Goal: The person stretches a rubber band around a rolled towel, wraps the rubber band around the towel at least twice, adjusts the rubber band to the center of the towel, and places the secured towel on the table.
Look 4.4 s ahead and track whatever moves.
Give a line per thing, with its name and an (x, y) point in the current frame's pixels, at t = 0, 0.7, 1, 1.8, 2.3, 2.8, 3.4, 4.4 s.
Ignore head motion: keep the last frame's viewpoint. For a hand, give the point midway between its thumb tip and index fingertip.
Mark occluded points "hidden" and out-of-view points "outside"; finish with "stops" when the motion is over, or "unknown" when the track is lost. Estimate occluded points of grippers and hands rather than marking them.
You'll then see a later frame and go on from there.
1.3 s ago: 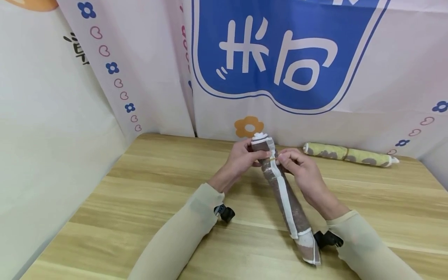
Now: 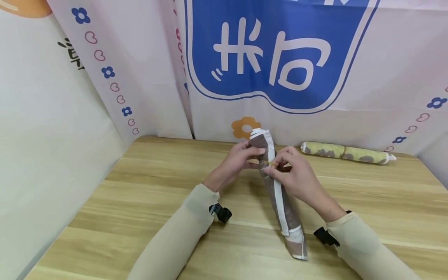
brown rolled towel with white trim: (278, 193) (274, 193) (260, 194) (263, 188) (271, 189) (267, 189) (273, 189) (266, 187)
thin yellow rubber band: (268, 163) (266, 165) (258, 169) (264, 163) (267, 164) (266, 162) (269, 165) (267, 162)
right hand: (264, 170) (260, 171) (254, 180) (263, 168) stops

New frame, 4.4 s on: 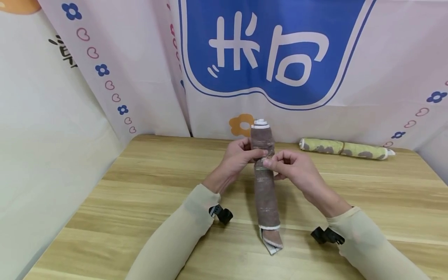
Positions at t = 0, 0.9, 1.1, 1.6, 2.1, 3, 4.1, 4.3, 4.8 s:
brown rolled towel with white trim: (265, 185) (265, 185) (266, 184) (264, 181) (264, 183) (267, 181) (269, 176) (268, 179) (264, 179)

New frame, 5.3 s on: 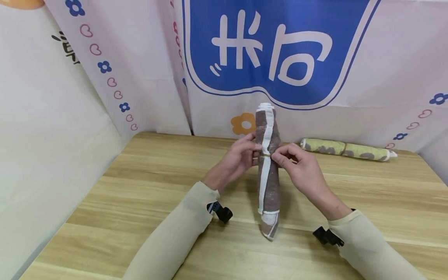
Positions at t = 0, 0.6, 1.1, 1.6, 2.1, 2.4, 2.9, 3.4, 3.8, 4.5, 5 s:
right hand: (266, 157) (264, 162) (262, 168) (268, 156) (265, 161) (263, 165) (266, 161) stops

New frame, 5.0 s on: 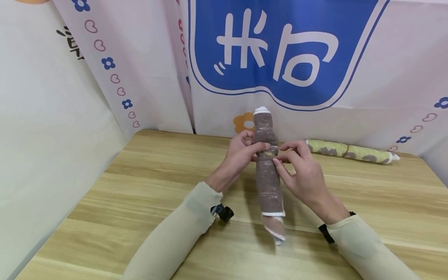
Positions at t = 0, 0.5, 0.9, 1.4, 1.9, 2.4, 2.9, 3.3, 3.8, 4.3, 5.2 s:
brown rolled towel with white trim: (268, 173) (265, 170) (264, 172) (269, 170) (272, 161) (264, 149) (268, 144) (272, 138) (269, 140) (267, 152) (271, 164)
thin yellow rubber band: (268, 155) (265, 155) (268, 159) (270, 157) (270, 153) (264, 144) (268, 142) (273, 139) (272, 142) (268, 152) (266, 163)
left hand: (257, 142) (258, 141) (261, 144) (260, 142) (257, 137) (245, 130) (248, 130) (250, 133) (223, 124) (237, 140) (241, 161)
right hand: (269, 160) (267, 158) (268, 166) (270, 164) (269, 153) (268, 162) (276, 161) (283, 157) (285, 157) (285, 159) (285, 162)

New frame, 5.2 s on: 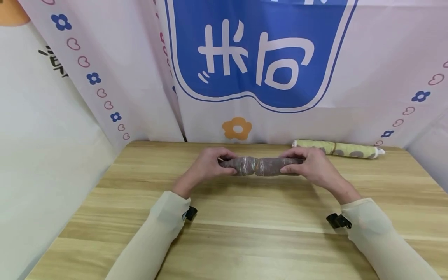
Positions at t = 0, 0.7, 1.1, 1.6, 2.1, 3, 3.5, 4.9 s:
brown rolled towel with white trim: (260, 166) (272, 166) (279, 165) (298, 164) (313, 161) (334, 161) (339, 160) (338, 160)
thin yellow rubber band: (255, 166) (268, 165) (276, 165) (293, 164) (309, 161) (331, 160) (335, 160) (337, 160)
left hand: (231, 165) (242, 165) (249, 164) (265, 163) (279, 160) (300, 158) (305, 158) (295, 154)
right hand: (274, 164) (285, 165) (293, 163) (309, 162) (322, 160) (344, 159) (350, 159) (352, 153)

